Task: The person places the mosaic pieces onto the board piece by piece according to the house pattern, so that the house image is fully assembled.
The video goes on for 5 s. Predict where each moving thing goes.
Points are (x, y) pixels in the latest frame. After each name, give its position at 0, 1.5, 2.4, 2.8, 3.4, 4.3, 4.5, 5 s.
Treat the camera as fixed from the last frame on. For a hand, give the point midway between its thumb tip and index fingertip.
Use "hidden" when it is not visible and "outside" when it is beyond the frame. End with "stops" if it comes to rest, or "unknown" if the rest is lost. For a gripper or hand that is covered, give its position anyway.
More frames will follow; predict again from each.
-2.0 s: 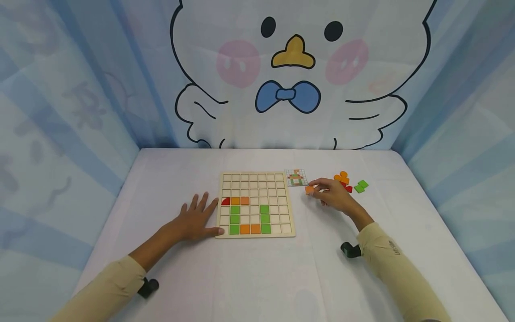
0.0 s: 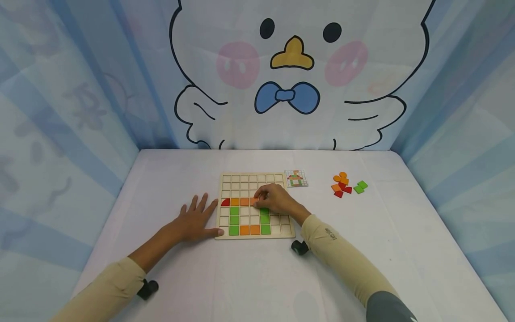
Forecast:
orange square tile: (336, 188) hidden (335, 187) (335, 187) (327, 185) (275, 195) (268, 197) (263, 201)
right hand: (256, 202) (333, 186) (336, 187) (335, 186) (324, 186) (275, 196) (267, 198) (264, 200)

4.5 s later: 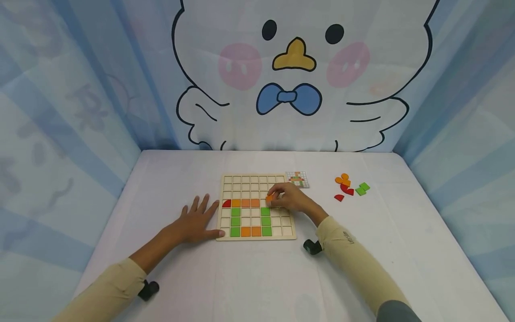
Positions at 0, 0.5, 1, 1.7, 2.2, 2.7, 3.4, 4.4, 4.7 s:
red quarter-circle tile: (340, 198) (340, 198) (340, 198) (340, 198) (340, 197) (340, 196) (338, 199) (295, 195) (281, 197)
right hand: (269, 200) (265, 202) (266, 202) (281, 196) (325, 194) (340, 197) (337, 199) (292, 197) (280, 198)

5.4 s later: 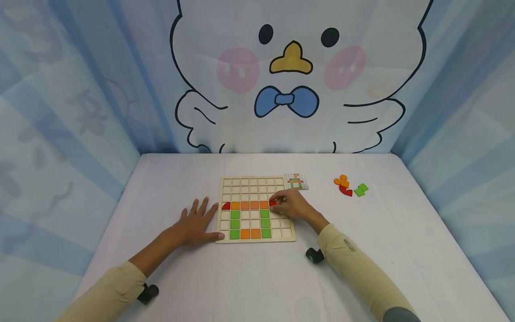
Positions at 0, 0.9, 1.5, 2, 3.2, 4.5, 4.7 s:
right hand: (271, 205) (274, 206) (274, 205) (289, 197) (350, 193) (341, 196) (337, 195)

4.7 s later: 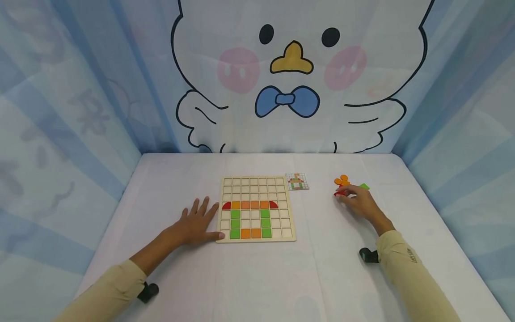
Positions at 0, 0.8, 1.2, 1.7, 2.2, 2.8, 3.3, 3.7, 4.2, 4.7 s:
red quarter-circle tile: (339, 193) (289, 190) (257, 191) (237, 195) stops
right hand: (337, 195) (290, 190) (257, 192) (238, 195) (239, 196) (239, 196) (249, 188) (289, 180) (339, 185) (358, 193)

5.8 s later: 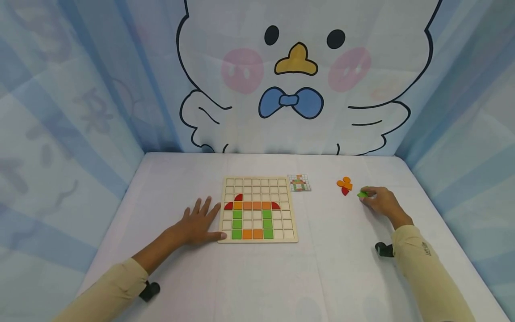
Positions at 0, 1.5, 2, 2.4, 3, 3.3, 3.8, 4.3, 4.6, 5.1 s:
green square tile: (362, 195) (325, 188) (297, 190) (269, 195) (250, 196) stops
right hand: (362, 195) (323, 188) (295, 189) (271, 194) (250, 197) (247, 197) (248, 196) (249, 196) (256, 191) (310, 180)

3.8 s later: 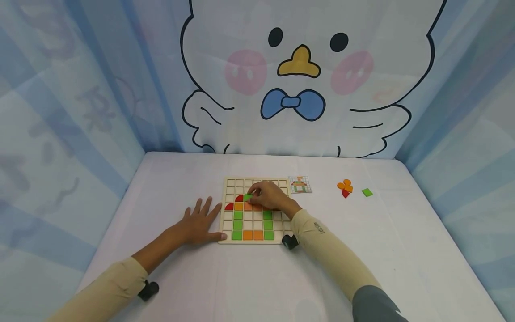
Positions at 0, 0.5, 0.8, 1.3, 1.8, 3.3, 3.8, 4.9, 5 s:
green square tile: (367, 192) (367, 192) (367, 192) (367, 192) (367, 192) (352, 193) (323, 192) (264, 197) (262, 198)
right hand: (249, 197) (250, 197) (256, 192) (310, 181) (359, 187) (349, 193) (322, 191) (265, 197) (263, 197)

